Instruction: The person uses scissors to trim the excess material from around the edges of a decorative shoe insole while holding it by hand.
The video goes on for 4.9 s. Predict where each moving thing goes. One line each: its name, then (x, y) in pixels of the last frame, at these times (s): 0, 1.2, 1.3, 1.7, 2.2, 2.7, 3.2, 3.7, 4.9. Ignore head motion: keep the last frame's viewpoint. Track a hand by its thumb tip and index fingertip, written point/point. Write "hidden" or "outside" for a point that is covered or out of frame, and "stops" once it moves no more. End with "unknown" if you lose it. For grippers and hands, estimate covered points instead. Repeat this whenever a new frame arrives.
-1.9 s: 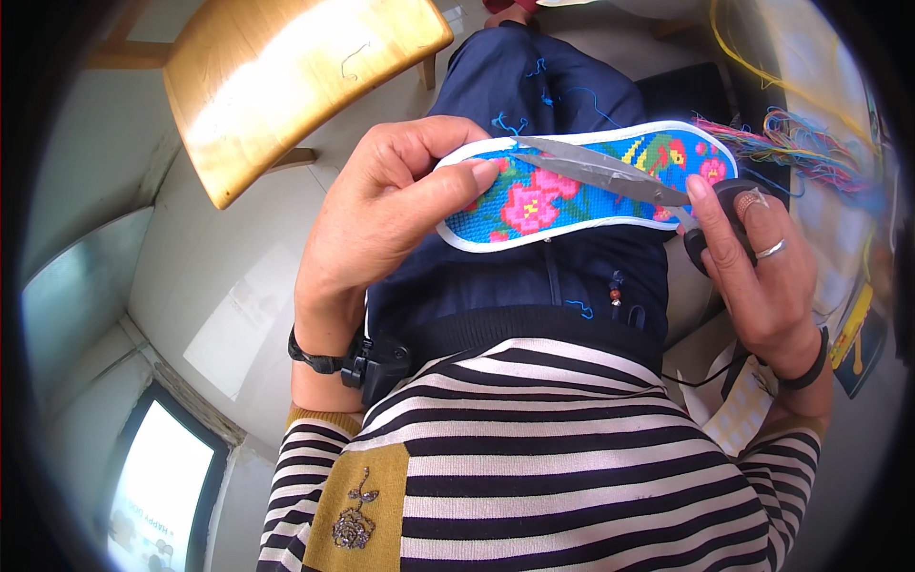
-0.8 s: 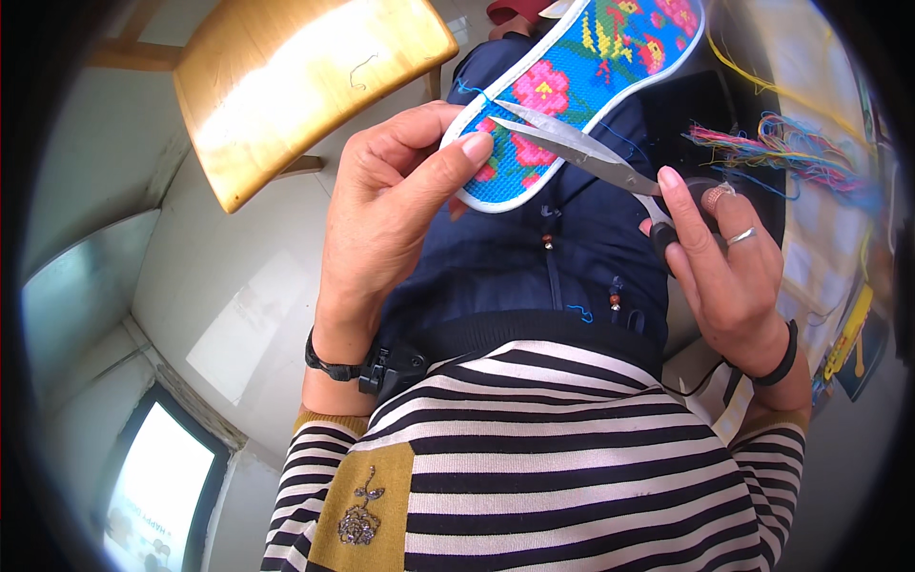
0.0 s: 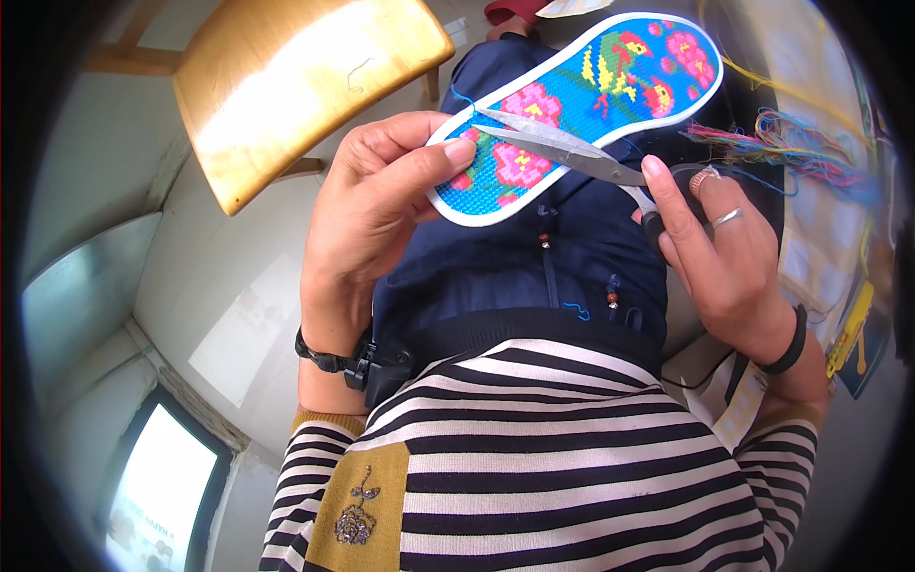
blue floral embroidered insole: (575, 109) (498, 144) (493, 145) (493, 141) (492, 139) (492, 138) (488, 135) (506, 109) (538, 64)
black-handled scissors: (629, 177) (471, 85) (459, 101) (467, 84) (461, 91) (462, 89) (487, 73) (577, 62) (638, 14)
left hand: (463, 137)/(486, 137) (455, 179)/(453, 158) (442, 165)/(442, 153) (441, 147)/(444, 148) (443, 164)/(441, 159) (427, 154)/(432, 159) (443, 184)/(437, 177) (489, 210)/(510, 216) (457, 74)/(547, 98)
right hand: (678, 213)/(657, 163) (465, 122)/(466, 86) (455, 128)/(458, 96) (460, 112)/(459, 91) (456, 118)/(453, 91) (455, 116)/(455, 90) (476, 99)/(478, 75) (560, 93)/(559, 59) (624, 47)/outside

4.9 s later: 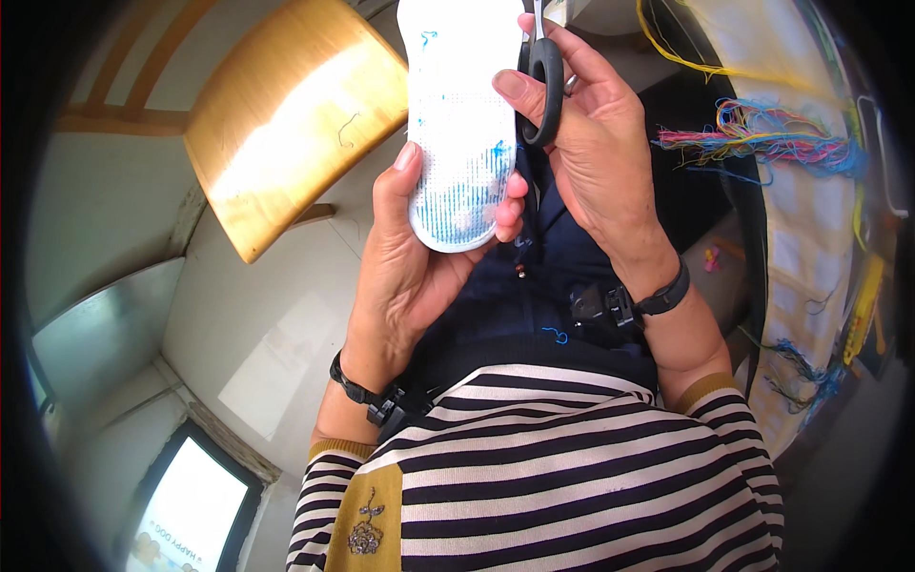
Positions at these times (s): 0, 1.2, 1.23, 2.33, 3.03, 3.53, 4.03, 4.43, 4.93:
blue floral embroidered insole: (463, 114) (427, 130) (427, 131) hidden (403, 130) stops
black-handled scissors: (539, 43) (631, 204) (630, 205) (628, 205) (620, 178) (614, 208) (616, 208) (628, 173) (609, 212)
left hand: (398, 138)/(488, 138) (410, 152)/(463, 144) (410, 152)/(464, 146) unknown
right hand: (523, 82)/(519, 23) (686, 242)/(654, 188) (687, 242)/(653, 189) (686, 248)/(653, 189) (660, 242)/(641, 177) (669, 250)/(636, 197) (671, 245)/(643, 193) (659, 237)/(642, 177) (658, 257)/(630, 201)

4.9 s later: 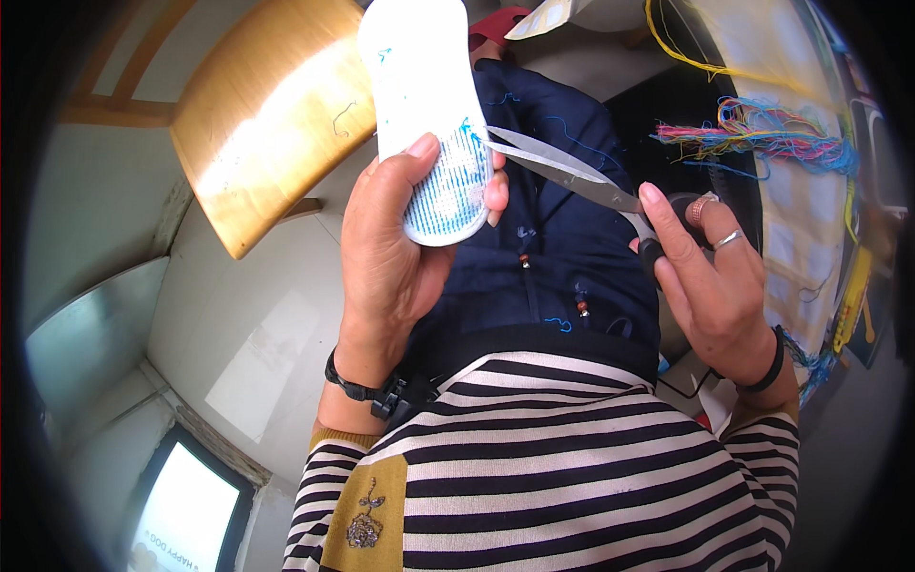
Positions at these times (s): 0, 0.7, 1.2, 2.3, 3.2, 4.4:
black-handled scissors: (626, 203) (659, 156) (639, 171) (639, 201) (630, 204) (630, 190)
left hand: (420, 138)/(476, 132) (427, 138)/(479, 134) (425, 139)/(456, 118) (430, 144)/(462, 129) (418, 134)/(463, 125) (414, 141)/(468, 136)
right hand: (670, 247)/(651, 193) (678, 232)/(677, 161) (671, 245)/(658, 172) (694, 239)/(668, 185) (676, 246)/(653, 191) (672, 250)/(654, 184)

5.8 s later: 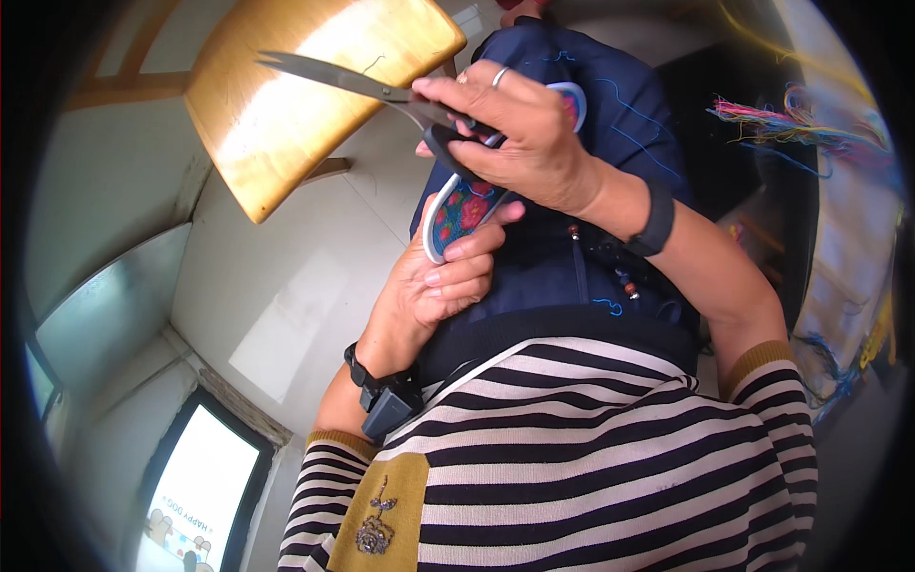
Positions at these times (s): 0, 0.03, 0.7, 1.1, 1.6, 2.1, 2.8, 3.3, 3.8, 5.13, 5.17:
blue floral embroidered insole: (483, 183) (481, 186) (513, 138) (525, 160) (525, 163) (525, 162) (558, 113) (551, 92) (545, 86) (528, 146) (530, 145)
black-handled scissors: (397, 97) (399, 106) (523, 78) (477, 109) (469, 110) (469, 108) (514, 55) (489, 63) (622, 28) (479, 97) (481, 96)
left hand: (456, 192)/(518, 205) (454, 195)/(510, 216) (429, 181)/(448, 178) (465, 191)/(461, 180) (447, 156)/(441, 154) (460, 192)/(454, 183) (502, 161)/(509, 148) (496, 162)/(507, 131) (480, 162)/(495, 137) (455, 166)/(455, 164) (462, 176)/(463, 172)
right hand: (454, 134)/(422, 86) (451, 138)/(422, 96) (526, 131)/(511, 56) (516, 150)/(487, 107) (510, 146)/(483, 106) (510, 145)/(483, 107) (560, 117)/(532, 42) (545, 128)/(507, 41) (611, 55)/outside (489, 126)/(477, 95) (490, 125)/(478, 95)

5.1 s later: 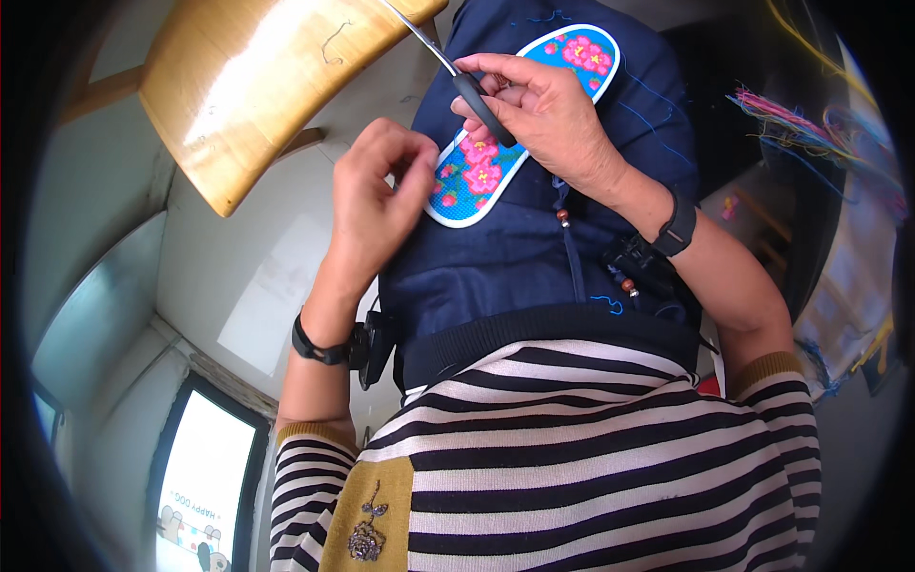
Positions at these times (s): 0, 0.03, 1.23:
left hand: (427, 155)/(428, 153) (437, 167)/(437, 161) (400, 146)/(404, 137)

